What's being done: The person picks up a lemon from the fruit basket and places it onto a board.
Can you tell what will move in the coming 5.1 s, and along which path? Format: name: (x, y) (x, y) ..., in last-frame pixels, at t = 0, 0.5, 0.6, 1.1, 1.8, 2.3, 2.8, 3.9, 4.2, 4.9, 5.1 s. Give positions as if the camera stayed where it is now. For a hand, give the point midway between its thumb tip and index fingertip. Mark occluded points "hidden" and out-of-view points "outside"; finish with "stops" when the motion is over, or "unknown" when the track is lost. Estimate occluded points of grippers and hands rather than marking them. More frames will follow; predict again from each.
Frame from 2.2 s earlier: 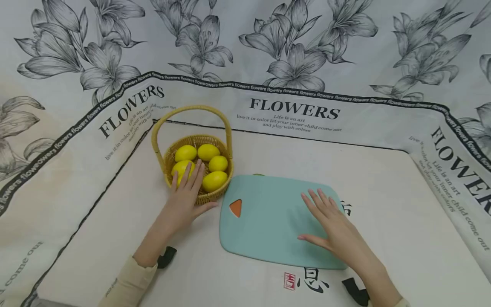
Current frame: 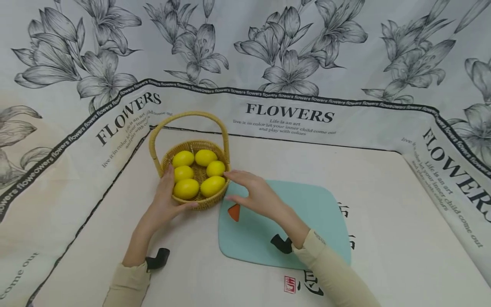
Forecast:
yellow lemon: (213, 186) (213, 186) (213, 186) (213, 186) (211, 184) (210, 185) (210, 184) (214, 175) (219, 177) (235, 180) (241, 181)
right hand: (233, 186) (223, 180) (222, 180) (218, 180) (216, 184) (217, 183) (216, 182) (221, 174) (226, 175) (240, 179) (245, 180)

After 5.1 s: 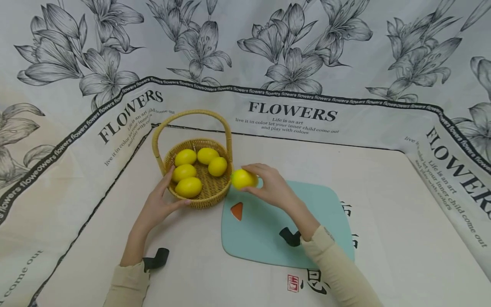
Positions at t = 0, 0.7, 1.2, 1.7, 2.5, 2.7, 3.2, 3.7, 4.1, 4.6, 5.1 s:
yellow lemon: (244, 180) (254, 183) stops
right hand: (249, 179) (259, 182) (261, 185) (261, 186) (260, 183) (260, 182) (260, 181) (258, 177) (251, 172) (240, 171) (230, 172)

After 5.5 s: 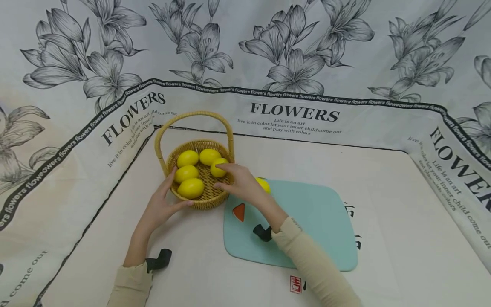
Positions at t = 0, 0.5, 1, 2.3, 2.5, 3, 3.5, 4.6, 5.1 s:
yellow lemon: (190, 188) (190, 188) (190, 188) (190, 189) (191, 189) (190, 189) (191, 188) (200, 185) (203, 183)
right hand: (222, 176) (214, 178) (209, 178) (202, 184) (201, 185) (200, 186) (200, 186) (210, 183) (214, 181)

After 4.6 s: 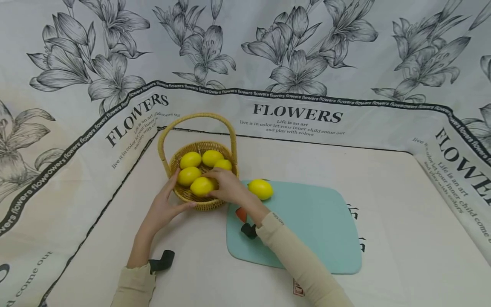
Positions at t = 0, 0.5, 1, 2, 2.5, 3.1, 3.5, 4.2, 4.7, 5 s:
yellow lemon: (203, 187) (206, 184) (209, 182) (225, 183) (235, 187) (249, 189) (258, 191) (275, 191) (285, 193) (289, 194)
right hand: (213, 184) (216, 182) (220, 180) (236, 182) (246, 186) (259, 189) (267, 191) (284, 190) (294, 193) (299, 194)

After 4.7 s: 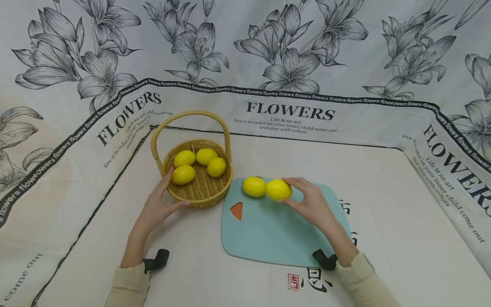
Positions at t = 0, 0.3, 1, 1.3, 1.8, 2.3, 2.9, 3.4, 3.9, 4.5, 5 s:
yellow lemon: (278, 190) (283, 191) stops
right hand: (288, 190) (293, 191) (298, 192) (297, 192) (295, 194) (294, 192) (294, 189) (289, 183) (276, 178) (256, 174) (248, 172)

